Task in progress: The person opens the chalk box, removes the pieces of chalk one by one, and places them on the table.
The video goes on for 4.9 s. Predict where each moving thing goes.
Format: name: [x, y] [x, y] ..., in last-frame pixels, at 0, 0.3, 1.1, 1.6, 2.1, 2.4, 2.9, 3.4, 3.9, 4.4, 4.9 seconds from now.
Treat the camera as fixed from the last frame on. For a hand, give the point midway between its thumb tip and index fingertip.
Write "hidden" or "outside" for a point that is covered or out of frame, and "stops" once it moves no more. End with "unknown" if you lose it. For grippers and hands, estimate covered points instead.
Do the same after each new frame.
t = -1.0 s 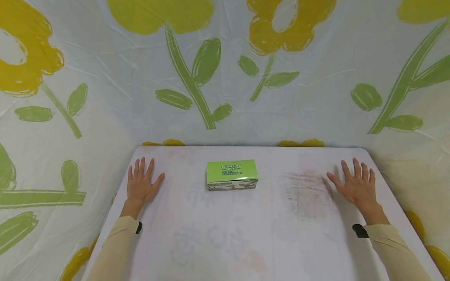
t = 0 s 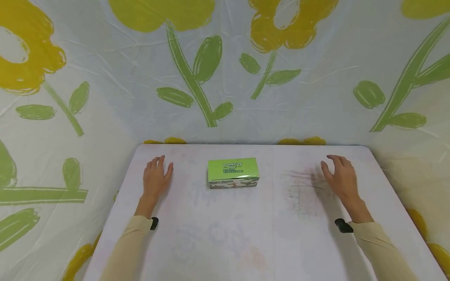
left hand: [175, 161] [180, 160] [198, 157] [207, 156] [214, 159] [217, 162] [218, 164] [219, 167] [223, 176] stops
right hand: [333, 161] [326, 158] [307, 156] [294, 156] [280, 158] [273, 158] [263, 160] [262, 162] [263, 166] [261, 171] [246, 178]

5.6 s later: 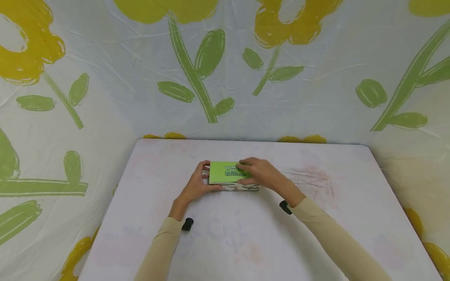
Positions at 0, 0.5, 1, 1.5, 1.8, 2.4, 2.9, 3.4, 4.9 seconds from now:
right hand: [245, 175] [245, 172] [245, 169] [245, 166] [255, 158] [265, 165] [266, 155] [264, 151] [266, 157]

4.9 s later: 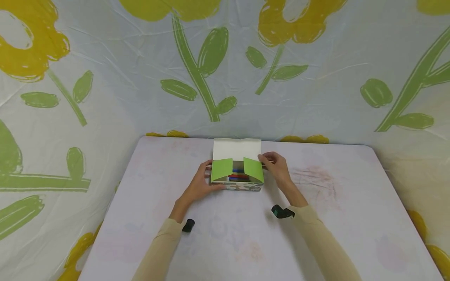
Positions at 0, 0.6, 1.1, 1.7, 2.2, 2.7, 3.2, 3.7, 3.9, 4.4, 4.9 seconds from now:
left hand: [226, 173] [226, 172] [225, 172] [222, 174] [217, 176] [216, 178] [217, 179] [217, 180] [217, 180] [222, 181] [228, 180]
right hand: [268, 156] [266, 169] [264, 174] [273, 175] [274, 177] [274, 179] [272, 181] [272, 181] [273, 181] [273, 180] [263, 185]

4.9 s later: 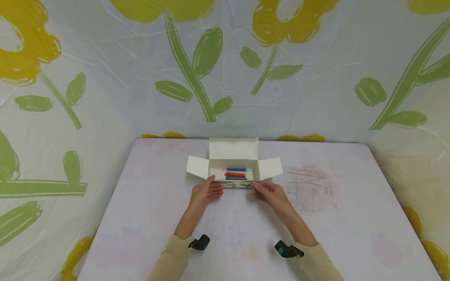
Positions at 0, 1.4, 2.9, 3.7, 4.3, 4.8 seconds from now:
red chalk stick: [235, 175] [235, 175] [233, 175] [234, 168] [255, 154] [274, 148]
right hand: [260, 185] [240, 169] [242, 174] [245, 172] [262, 157] [283, 150]

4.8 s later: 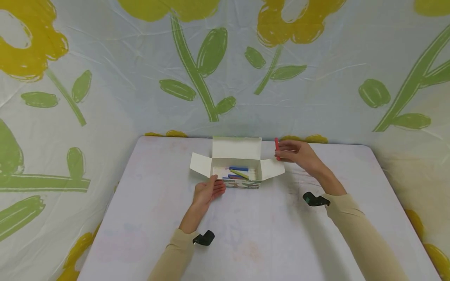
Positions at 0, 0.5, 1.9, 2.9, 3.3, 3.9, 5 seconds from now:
red chalk stick: [277, 148] [292, 153] [289, 173] stops
right hand: [285, 150] [300, 154] [301, 168] [283, 149] [267, 153] [249, 165] [244, 172]

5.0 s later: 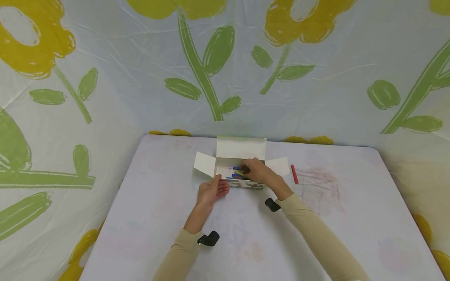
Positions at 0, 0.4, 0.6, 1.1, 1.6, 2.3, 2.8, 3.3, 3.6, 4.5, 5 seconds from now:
yellow chalk stick: [241, 173] [244, 171] [248, 170] [259, 160] [280, 154] [299, 161] [302, 172] [302, 175] stops
right hand: [249, 173] [252, 172] [254, 171] [267, 159] [288, 152] [308, 158] [310, 169] [311, 172] [311, 165] [290, 151] [270, 157]

